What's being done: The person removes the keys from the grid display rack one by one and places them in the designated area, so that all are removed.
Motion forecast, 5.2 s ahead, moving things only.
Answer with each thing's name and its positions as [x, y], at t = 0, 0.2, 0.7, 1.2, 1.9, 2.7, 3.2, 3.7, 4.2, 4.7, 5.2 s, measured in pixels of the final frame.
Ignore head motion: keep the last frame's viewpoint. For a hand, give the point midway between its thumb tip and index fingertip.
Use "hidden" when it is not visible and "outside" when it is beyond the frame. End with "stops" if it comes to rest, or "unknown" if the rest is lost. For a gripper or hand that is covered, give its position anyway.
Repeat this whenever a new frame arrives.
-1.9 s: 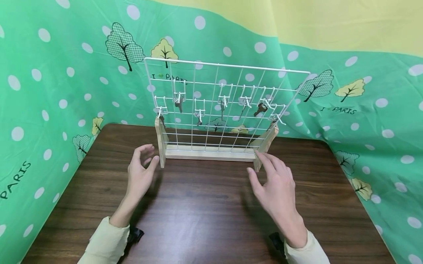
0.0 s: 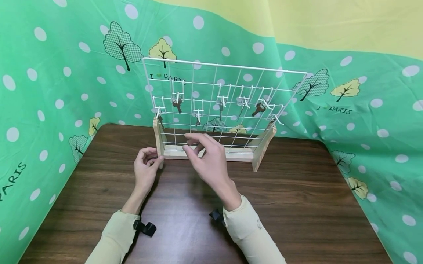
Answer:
silver key on a small ring: [160, 120] [160, 120] [160, 120] [160, 120] [160, 118] [159, 120] [159, 122] [159, 124] [158, 126] [166, 139] [173, 150]
right hand: [191, 142] [185, 138] [173, 127] [171, 122] [165, 116] [163, 117] [164, 120] [165, 121] [166, 123] [174, 133] [181, 145]

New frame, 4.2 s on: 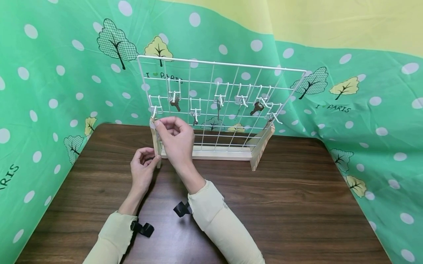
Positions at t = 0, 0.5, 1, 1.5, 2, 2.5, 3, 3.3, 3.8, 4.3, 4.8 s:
silver key on a small ring: [155, 126] [163, 139] [170, 150] [171, 161] [171, 171] [169, 179] [165, 181] stops
right hand: [162, 123] [171, 133] [178, 145] [180, 155] [178, 164] [175, 174] stops

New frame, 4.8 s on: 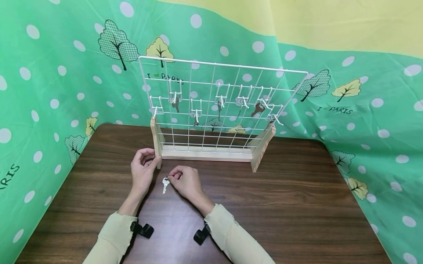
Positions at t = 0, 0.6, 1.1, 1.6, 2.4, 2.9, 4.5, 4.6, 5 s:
silver key on a small ring: [176, 105] [176, 105] [176, 105] [176, 105] [176, 105] [176, 105] [176, 112] stops
right hand: [175, 177] [175, 169] [175, 154] [181, 129] [187, 97] [185, 94] [183, 100] stops

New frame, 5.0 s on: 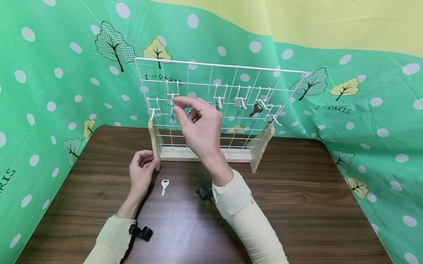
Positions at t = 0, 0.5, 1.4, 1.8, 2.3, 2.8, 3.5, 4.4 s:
silver key on a small ring: [173, 115] [172, 123] [170, 149] [172, 156] [178, 159] [184, 161] [187, 167] [182, 178]
right hand: [180, 104] [178, 115] [175, 142] [178, 150] [185, 154] [191, 157] [192, 161] [189, 171]

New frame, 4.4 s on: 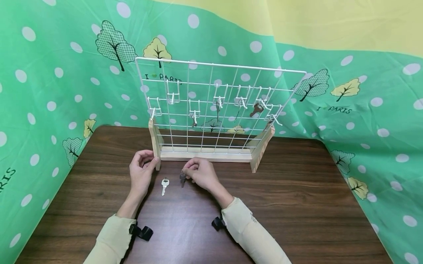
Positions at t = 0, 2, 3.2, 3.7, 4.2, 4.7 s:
silver key on a small ring: [182, 178] [184, 184] [180, 187] stops
right hand: [189, 171] [189, 182] [186, 184] stops

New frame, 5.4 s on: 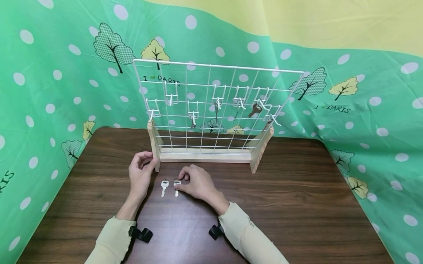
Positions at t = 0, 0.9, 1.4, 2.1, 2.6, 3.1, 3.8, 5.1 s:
silver key on a small ring: [193, 123] [193, 123] [193, 123] [193, 123] [193, 123] [193, 123] [193, 132] [191, 139]
right hand: [183, 185] [187, 166] [192, 154] [202, 132] [199, 124] [199, 122] [200, 125] [202, 132]

